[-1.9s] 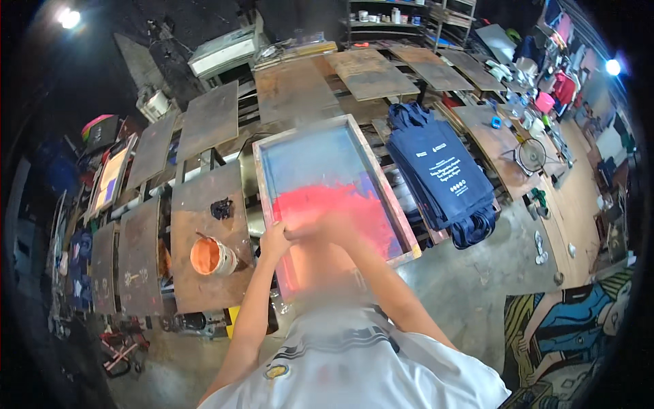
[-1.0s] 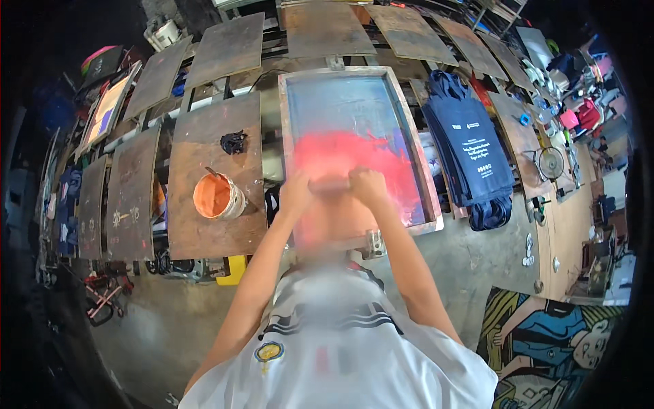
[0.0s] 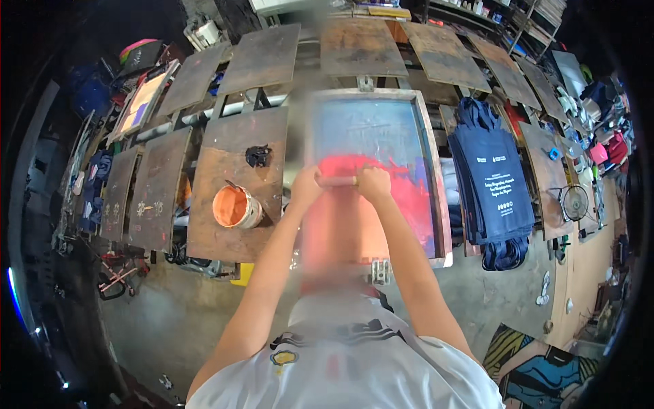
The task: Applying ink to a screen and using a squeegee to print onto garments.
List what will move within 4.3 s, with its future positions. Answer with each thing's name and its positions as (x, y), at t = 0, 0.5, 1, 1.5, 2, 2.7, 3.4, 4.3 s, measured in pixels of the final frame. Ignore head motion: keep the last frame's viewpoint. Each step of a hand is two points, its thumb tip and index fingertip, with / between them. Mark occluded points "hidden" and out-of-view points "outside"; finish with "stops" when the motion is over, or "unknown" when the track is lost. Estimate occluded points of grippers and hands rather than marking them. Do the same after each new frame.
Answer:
wooden-handled squeegee: (338, 182) (335, 237) (347, 224) (408, 214) (349, 207) (344, 227) (357, 192) hidden
left hand: (330, 187)/(320, 178) (323, 240)/(319, 231) (332, 230)/(330, 214) (392, 212)/(403, 195) (337, 204)/(347, 188) (330, 246)/(328, 227) (315, 222)/(295, 201) (321, 238)/(324, 231)
right hand: (356, 184)/(363, 180) (358, 235)/(360, 234) (364, 237)/(372, 229) (407, 233)/(424, 229) (349, 227)/(367, 224) (357, 243)/(358, 225) (363, 214)/(373, 208) (308, 221)/(323, 209)

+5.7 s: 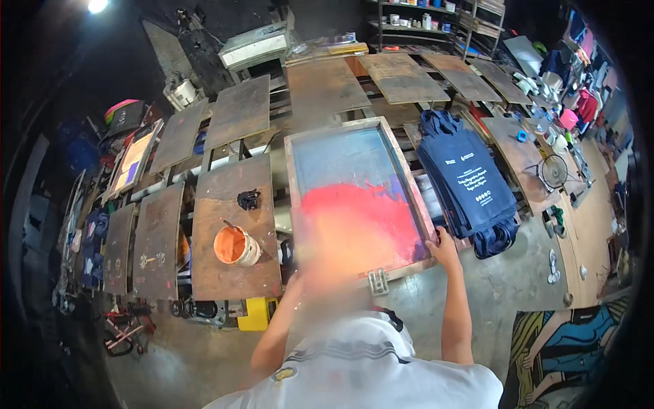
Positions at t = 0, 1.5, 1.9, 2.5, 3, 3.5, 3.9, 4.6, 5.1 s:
wooden printing screen with blue and red mesh: (355, 199) (354, 202) (353, 203) (354, 201) (356, 203) (357, 200) (350, 198) (331, 198) (208, 309)
wooden-handled squeegee: hidden (315, 235) (315, 235) (315, 235) (315, 235) (315, 235) (311, 237) (273, 279) (191, 406)
left hand: (309, 270)/(310, 270) (299, 268)/(304, 272) (300, 269)/(305, 271) (300, 269)/(303, 271) (304, 271)/(305, 276) (287, 271)/(299, 276) (292, 266)/(305, 279) (262, 291)/(275, 295) (215, 401)/(232, 400)
right hand: (428, 242)/(439, 226) (422, 240)/(431, 232) (423, 240)/(432, 231) (424, 239)/(432, 231) (427, 239)/(435, 232) (421, 237)/(428, 237) (421, 240)/(423, 241) (431, 254)/(431, 250) (335, 323)/(335, 312)

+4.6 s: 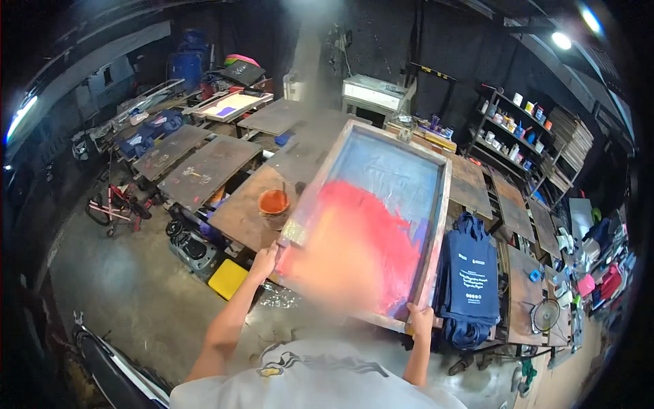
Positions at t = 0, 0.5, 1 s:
wooden printing screen with blue and red mesh: (366, 220) (224, 222) (142, 285)
wooden-handled squeegee: (304, 221) (150, 259) (101, 327)
left hand: (273, 244)/(277, 257) (156, 290)/(169, 302) (131, 361)/(143, 368)
right hand: (409, 305)/(411, 304) (308, 298)/(313, 293) (216, 303)/(223, 304)

